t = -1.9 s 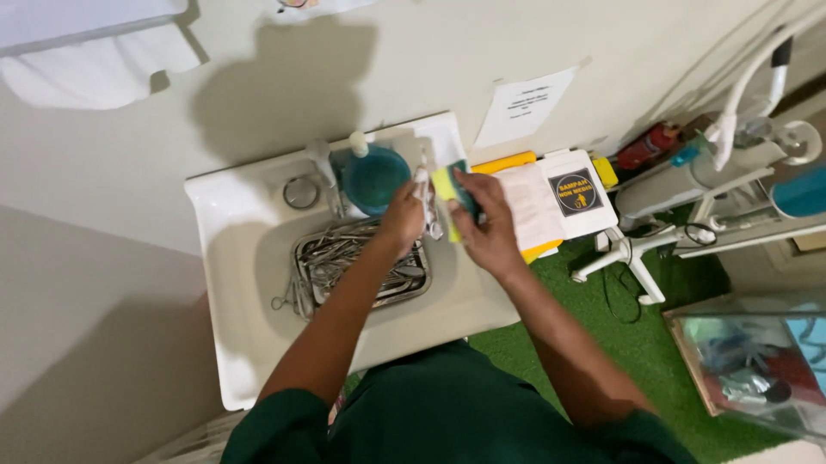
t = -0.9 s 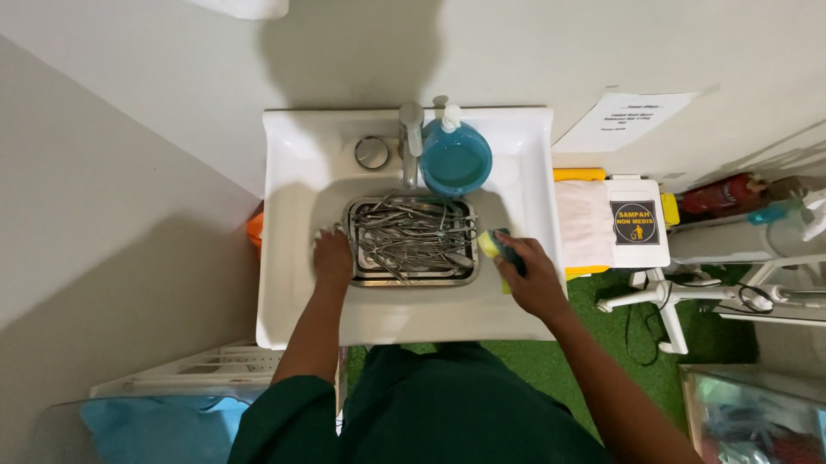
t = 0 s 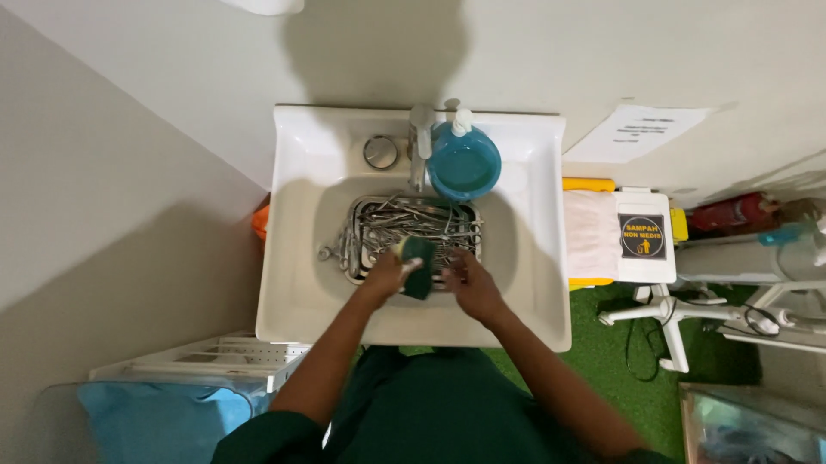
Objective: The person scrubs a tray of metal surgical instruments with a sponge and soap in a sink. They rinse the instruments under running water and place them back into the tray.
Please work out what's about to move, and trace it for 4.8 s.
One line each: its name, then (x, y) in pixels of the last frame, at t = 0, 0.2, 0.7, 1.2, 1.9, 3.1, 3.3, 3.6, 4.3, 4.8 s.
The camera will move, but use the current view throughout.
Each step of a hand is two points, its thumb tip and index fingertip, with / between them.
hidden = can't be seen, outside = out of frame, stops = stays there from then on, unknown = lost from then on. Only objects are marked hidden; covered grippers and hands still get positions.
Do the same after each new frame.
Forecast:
green and yellow sponge: (416, 266) (367, 259) (368, 262) (366, 262) (358, 265) (351, 288) (341, 290) (340, 285) (420, 287) (513, 281)
steel tray of surgical instruments: (414, 238) (414, 238) (415, 247) (421, 249) (418, 255) (429, 264) (428, 264) (426, 271) (488, 281) (545, 276)
left hand: (423, 261)/(414, 256) (373, 251)/(357, 250) (372, 260)/(358, 261) (369, 256)/(357, 262) (360, 255)/(348, 260) (358, 281)/(359, 271) (350, 278)/(346, 273) (345, 278)/(338, 280) (406, 271)/(402, 279) (479, 264)/(474, 274)
right hand: (443, 273)/(451, 252) (472, 258)/(483, 250) (475, 244)/(470, 252) (466, 236)/(459, 242) (464, 258)/(462, 257) (476, 265)/(471, 272) (472, 266)/(471, 271) (478, 276)/(478, 281) (556, 303)/(551, 299) (621, 300)/(616, 294)

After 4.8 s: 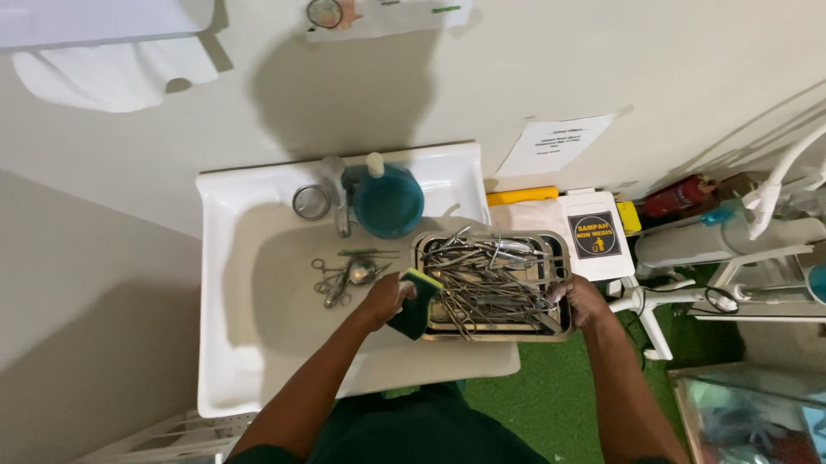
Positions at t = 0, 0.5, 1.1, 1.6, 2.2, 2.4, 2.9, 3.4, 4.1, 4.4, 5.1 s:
green and yellow sponge: (414, 303) (416, 290) (357, 302) (357, 304) (340, 302) stops
steel tray of surgical instruments: (490, 285) (495, 277) (498, 289) (498, 296) (500, 295) (502, 293) (498, 288) (501, 268) (486, 250) stops
blue bowl with white handle: (387, 202) (387, 202) (387, 202) (387, 202) (385, 201) (384, 202) (377, 249) (290, 259) (238, 232) (246, 232) (236, 223)
left hand: (409, 287)/(408, 298) (406, 276)/(405, 284) (353, 292)/(353, 299) (355, 300)/(352, 291) (376, 215)/(385, 232) (380, 221)/(380, 223) (362, 264)/(365, 261) (278, 277)/(291, 281) (218, 247)/(236, 263) (249, 250)/(259, 242) (280, 242)/(313, 245)
right hand: (552, 298)/(549, 293) (557, 290)/(548, 273) (554, 316)/(554, 313) (553, 329)/(554, 328) (557, 329)/(556, 328) (557, 328)/(559, 326) (551, 326)/(551, 323) (553, 304)/(545, 296) (538, 280)/(531, 266) (542, 277)/(541, 275) (538, 279)/(539, 274)

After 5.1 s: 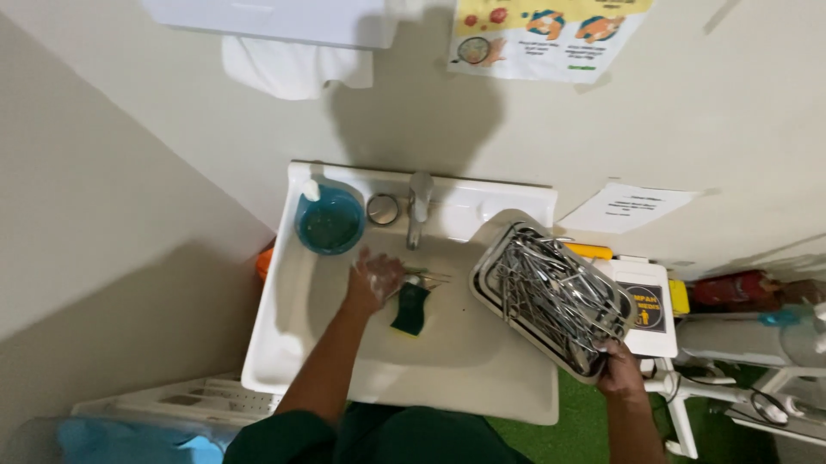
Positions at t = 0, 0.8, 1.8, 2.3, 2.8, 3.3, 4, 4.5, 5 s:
green and yellow sponge: (410, 309) (410, 309) (410, 309) (410, 309) (410, 309) (388, 311) (356, 308) stops
steel tray of surgical instruments: (554, 298) (497, 257) (493, 249) (496, 246) stops
left hand: (361, 245)/(387, 254) (427, 283)/(417, 267) (435, 280)/(436, 272) (442, 279)/(443, 277) (406, 311)/(396, 289) (388, 337)/(382, 302) (373, 264)/(380, 258) (353, 276)/(365, 274) (346, 284)/(350, 283)
right hand: (597, 341)/(596, 335) (556, 269)/(557, 247) (571, 262)/(570, 259) (575, 254)/(574, 250) (575, 293)/(582, 288) (462, 315)/(464, 315) (434, 217)/(415, 228) (412, 244)/(402, 248) (411, 297)/(403, 303)

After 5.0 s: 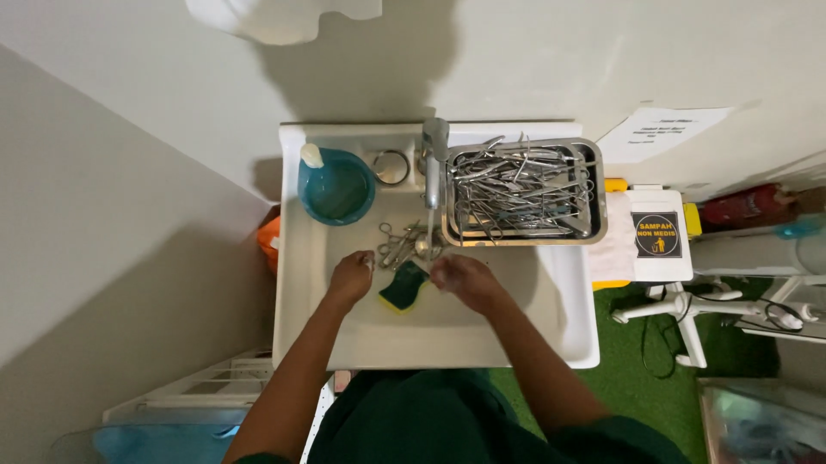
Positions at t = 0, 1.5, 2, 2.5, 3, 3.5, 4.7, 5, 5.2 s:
bunch of steel scissors and forceps: (398, 245) (399, 242) (395, 237) (376, 238) (373, 240) (374, 241) (367, 239) stops
left hand: (369, 257)/(371, 256) (425, 287)/(415, 247) (405, 252)/(404, 238) (383, 246)/(373, 237) (377, 250)/(368, 247) (381, 253)/(370, 246) (369, 252)/(362, 245) stops
right hand: (440, 263)/(432, 270) (458, 248)/(459, 232) (473, 241)/(475, 226) (466, 252)/(469, 239) (452, 256)/(453, 243) (436, 263)/(438, 246) (446, 257)/(445, 242) (451, 254)/(458, 239) (440, 256)/(448, 250)

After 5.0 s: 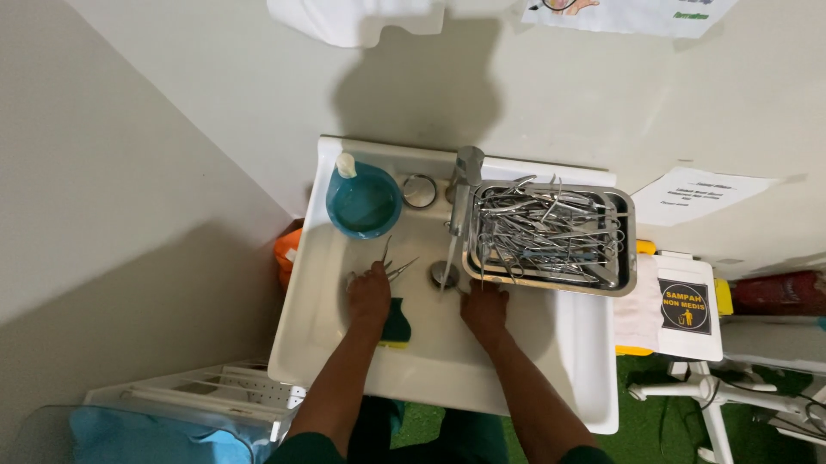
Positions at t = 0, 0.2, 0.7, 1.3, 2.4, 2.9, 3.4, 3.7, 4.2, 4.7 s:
round metal drain stopper: hidden hidden hidden (427, 260) (436, 265) (438, 268) (437, 266) (445, 276) stops
right hand: (466, 297)/(475, 282) (454, 297)/(463, 292) (492, 305)/(497, 306) (466, 289)/(466, 282) (462, 292)/(451, 287) (466, 298)/(456, 289) (448, 278)/(447, 270) (463, 293)/(460, 285) (449, 288)/(457, 272) (477, 296)/(483, 283)

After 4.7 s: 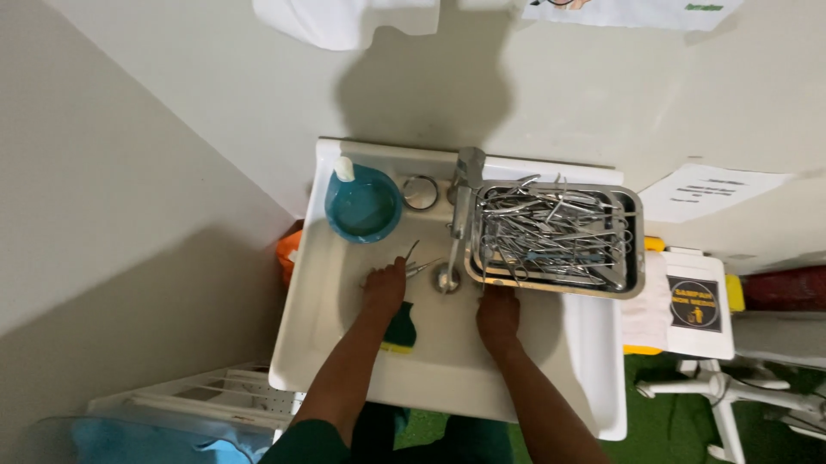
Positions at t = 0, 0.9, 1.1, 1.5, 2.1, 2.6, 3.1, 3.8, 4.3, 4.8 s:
green and yellow sponge: (400, 329) (400, 329) (400, 329) (400, 329) (400, 329) (400, 329) (400, 329) (481, 313) (524, 236) (506, 268)
bunch of steel scissors and forceps: (400, 269) (409, 277) (435, 285) (448, 299) (436, 278) (412, 275) (419, 285) (433, 287) (476, 280) (471, 271)
tweezers and thin green-handled tool: (483, 291) (475, 306) (484, 323) (479, 325) (460, 288) (443, 276) (419, 266) (429, 273) (482, 265) hidden
left hand: (397, 281)/(396, 270) (412, 269)/(411, 264) (441, 283)/(443, 279) (463, 294)/(462, 289) (448, 280)/(446, 267) (418, 271)/(424, 268) (421, 269)/(427, 272) (435, 279)/(442, 276) (471, 292)/(476, 267) (476, 259)/(490, 259)
right hand: (484, 297)/(490, 283) (477, 320)/(471, 317) (474, 323)/(471, 317) (473, 309)/(468, 305) (451, 281)/(448, 272) (439, 277)/(439, 263) (446, 284)/(443, 271) (480, 319)/(482, 285) (513, 248)/(514, 218) (492, 291)/(490, 253)

